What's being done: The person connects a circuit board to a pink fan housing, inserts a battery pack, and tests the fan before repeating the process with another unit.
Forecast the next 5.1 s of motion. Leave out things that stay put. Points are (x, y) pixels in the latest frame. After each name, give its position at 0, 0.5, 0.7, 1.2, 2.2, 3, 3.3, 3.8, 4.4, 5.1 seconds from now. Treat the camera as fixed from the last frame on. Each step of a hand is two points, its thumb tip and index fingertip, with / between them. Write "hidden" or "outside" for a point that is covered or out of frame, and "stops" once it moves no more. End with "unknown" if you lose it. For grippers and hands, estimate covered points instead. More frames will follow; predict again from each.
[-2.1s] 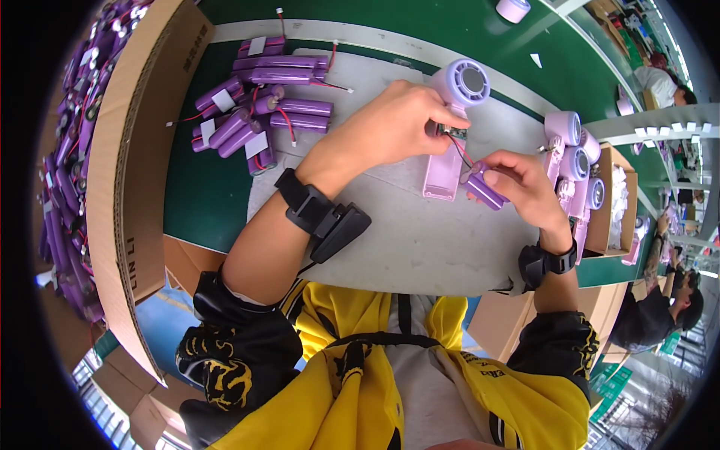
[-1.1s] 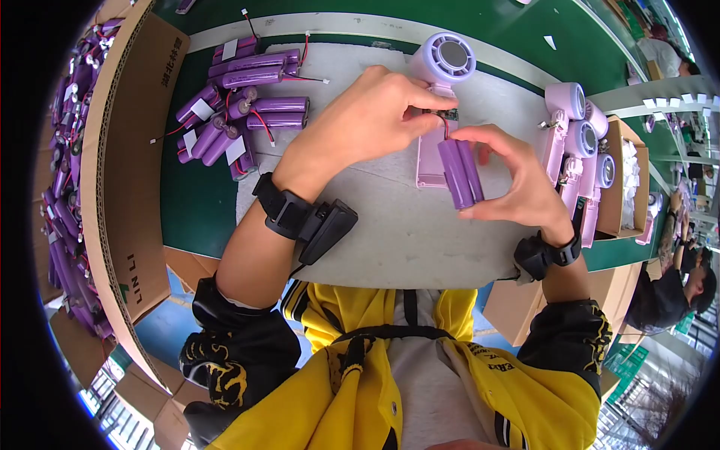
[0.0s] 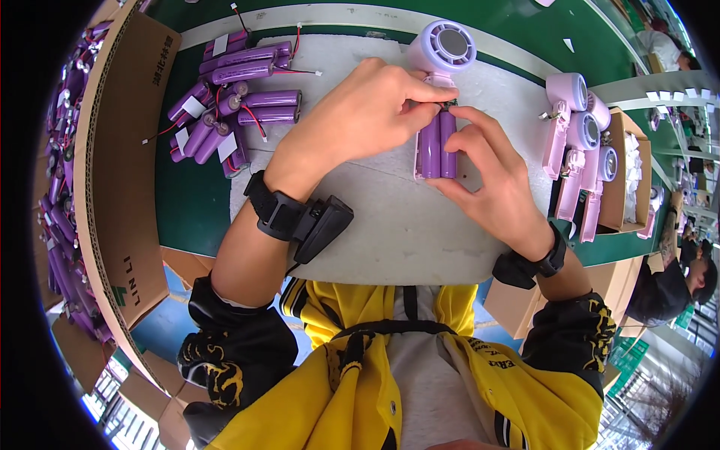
pink handheld fan housing: (440, 96) (434, 91) (445, 106) (462, 117) outside outside stops
pink handheld fan housing: hidden hidden hidden outside outside (495, 81) (450, 131) stops
purple battery pack: (436, 146) (428, 137) (439, 152) (458, 162) outside outside outside outside hidden hidden
purple battery pack: (242, 72) (242, 72) (242, 72) (242, 72) hidden (395, 57) (432, 102) (498, 124) (474, 149) (466, 159)
small green circuit board: (447, 105) (432, 98) (442, 114) (461, 126) hidden hidden hidden hidden hidden hidden
left hand: (428, 107)/(448, 94) (429, 139)/(443, 96) (442, 149)/(454, 104) (453, 161)/(473, 119) (318, 69)/(320, 51) (414, 19)/(427, 18) (435, 74)/(448, 59) (413, 167)/(418, 131) (407, 154)/(423, 134) (403, 153)/(425, 144)
right hand: (435, 181)/(450, 147) (426, 169)/(448, 131) (435, 147)/(454, 125) (460, 151)/(469, 135) outside (490, 145)/(499, 146) (459, 171)/(470, 147) (459, 140)/(480, 96) (445, 139)/(469, 130) (440, 158)/(446, 136)

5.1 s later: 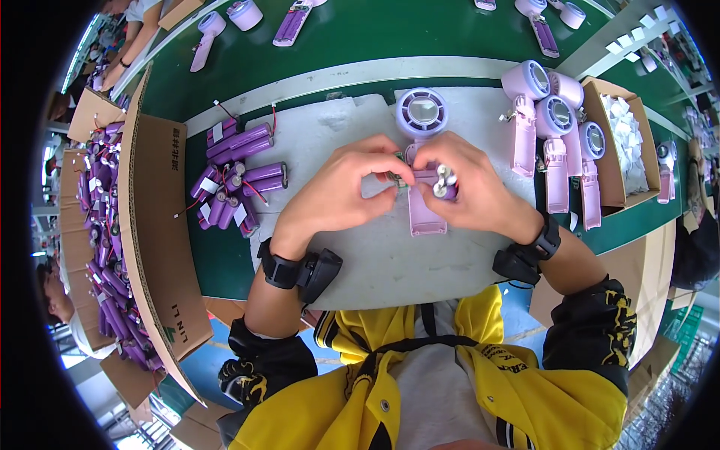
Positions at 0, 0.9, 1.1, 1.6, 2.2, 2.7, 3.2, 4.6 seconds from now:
purple battery pack: (444, 182) (449, 183) (450, 177) (446, 178) (448, 180) (443, 200) stops
small green circuit board: (395, 178) (396, 177) (397, 177) (389, 163) (394, 158) (411, 158) (420, 156) (424, 161)
left hand: (390, 190)/(405, 178) (404, 171)/(404, 166) (399, 178)/(403, 166) (391, 183)/(392, 161) (399, 178)/(398, 150) (397, 174)/(418, 146) (398, 173)/(410, 148) (406, 181)/(422, 151)
right hand: (424, 187)/(419, 168) (419, 180)/(420, 173) (420, 173)/(418, 166) (422, 181)/(418, 174) (423, 179)/(422, 173) (420, 174)/(415, 150) (419, 171)/(423, 141) (430, 168)/(437, 155)

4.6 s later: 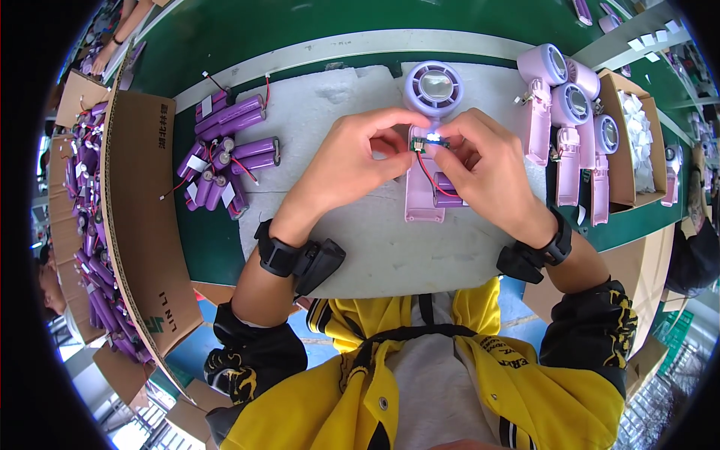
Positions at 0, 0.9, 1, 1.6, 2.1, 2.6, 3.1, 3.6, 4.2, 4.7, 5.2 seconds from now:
pink handheld fan housing: (429, 141) (428, 139) (428, 139) (421, 135) (404, 120) (407, 120) (412, 122) (408, 114) (396, 107) (392, 110) (393, 113)
purple battery pack: (451, 190) (451, 190) (451, 190) (451, 190) (449, 149) (455, 146) (462, 144) (465, 136) (460, 157) (453, 150) (424, 161)
small green circuit board: (429, 141) (431, 143) (431, 144) (428, 141) (407, 122) (412, 120) (424, 117) (421, 108) (407, 106) (401, 110) (413, 112)
left hand: (407, 161)/(426, 130) (408, 150)/(433, 127) (408, 150)/(433, 127) (398, 142)/(432, 127) (393, 139)/(417, 112) (400, 135)/(423, 111) (409, 129)/(433, 107) (409, 122)/(430, 96) (401, 123)/(416, 93) (394, 126)/(408, 99) (396, 123)/(409, 101)
right hand: (435, 148)/(443, 135) (438, 148)/(445, 136) (438, 148)/(446, 136) (440, 158)/(448, 138) (466, 156)/(470, 144) (474, 152)/(474, 142) (483, 148)/(482, 140) (535, 79)/(533, 64) (462, 175)/(439, 116) (472, 201)/(428, 115) (437, 199)/(420, 133)

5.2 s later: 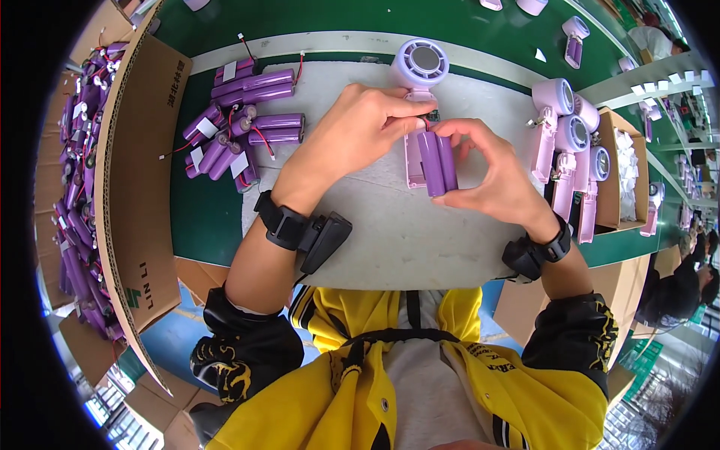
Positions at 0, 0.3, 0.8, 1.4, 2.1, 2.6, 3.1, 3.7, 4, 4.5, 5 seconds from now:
pink handheld fan housing: (421, 111) (423, 114) (424, 114) (426, 111) (438, 114) (444, 119) (457, 124) outside stops
pink handheld fan housing: (491, 3) (491, 3) (491, 3) (491, 3) (491, 3) (491, 3) (491, 3) (491, 3) (560, 21) (396, 95) (464, 132)
purple battery pack: (438, 163) (427, 163) (427, 159) (425, 153) (438, 157) (445, 165) (458, 164) (468, 12) stops
purple battery pack: (262, 87) (262, 87) (262, 87) (262, 87) (262, 87) (262, 87) (262, 87) (262, 87) (262, 87) (296, 66) (350, 41)
small green circuit board: (431, 116) (433, 117) (433, 119) (432, 116) (430, 117) (433, 130) (439, 135) hidden hidden hidden hidden
small green circuit board: hidden hidden hidden hidden hidden hidden hidden hidden hidden (417, 108) (395, 135)
left hand: (413, 124)/(429, 105) (415, 124)/(435, 106) (406, 124)/(436, 103) (417, 130)/(434, 104) (429, 156)/(435, 110) (435, 163)/(441, 119) (439, 159)/(452, 116) (356, 86)/(345, 66) (352, 88)/(344, 73) (315, 91)/(322, 69) (357, 70)/(350, 24)
right hand: (441, 202)/(435, 137) (432, 197)/(431, 138) (434, 192)/(432, 148) (424, 188)/(435, 151) (431, 192)/(436, 134) (435, 146)/(443, 127) (446, 187)/(442, 148) (549, 57)/(558, 48) (550, 53)/(560, 57) (450, 160)/(461, 150) (452, 133)/(449, 130)

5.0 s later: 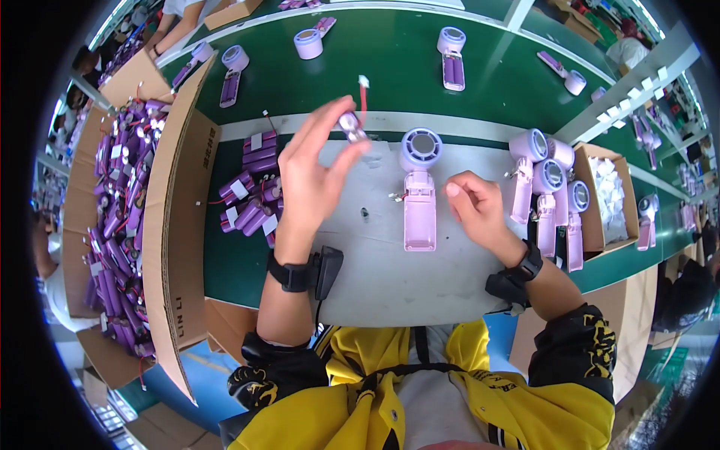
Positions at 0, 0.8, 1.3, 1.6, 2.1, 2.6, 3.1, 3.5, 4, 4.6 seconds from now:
purple battery pack: (352, 126) (434, 216) (463, 178) (448, 202) (439, 212) (438, 209) (437, 216) (442, 214) (441, 218) (450, 213)
left hand: (361, 145)/(352, 107) (415, 225)/(419, 195) (400, 221)/(402, 187) (409, 222)/(408, 198) (412, 215)/(413, 204) (403, 210)/(413, 199) (400, 216)/(410, 210) (405, 212)/(411, 203) (409, 197)/(408, 205) (406, 215)/(414, 202)
right hand: (443, 191)/(442, 189) (417, 223)/(419, 183) (437, 182)/(444, 165) (427, 200)/(432, 191) (423, 208)/(428, 202) (422, 208)/(427, 198) (421, 218)/(427, 204) (419, 224)/(431, 202) (418, 217)/(429, 204) (424, 213)/(422, 205)

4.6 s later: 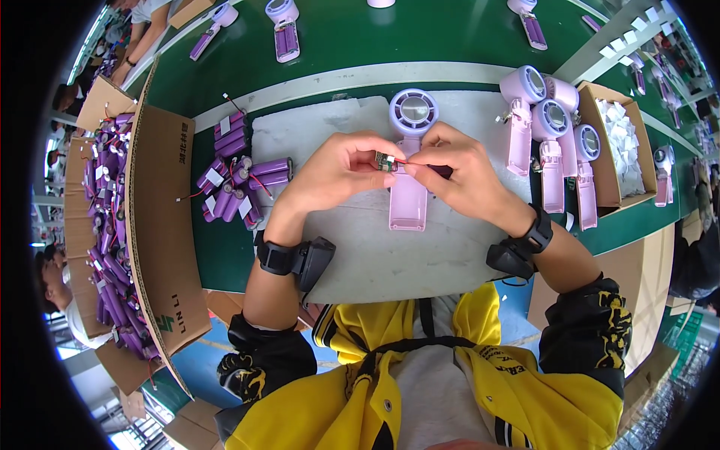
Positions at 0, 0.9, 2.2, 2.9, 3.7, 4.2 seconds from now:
purple battery pack: (440, 171) (438, 179) (441, 170) (439, 179) (453, 175) (454, 172)
small green circuit board: (386, 162) (388, 156) (416, 155) (413, 153) (419, 162) (421, 159)
left hand: (393, 177)/(401, 162) (391, 175)/(394, 149) (392, 171)/(405, 151) (403, 173)/(406, 146) (408, 182)/(414, 148) (407, 173)/(419, 147)
right hand: (412, 173)/(409, 164) (413, 175)/(410, 168) (412, 169)/(416, 141) (414, 163)/(421, 143) (432, 166)/(433, 153) (430, 164)/(434, 152)

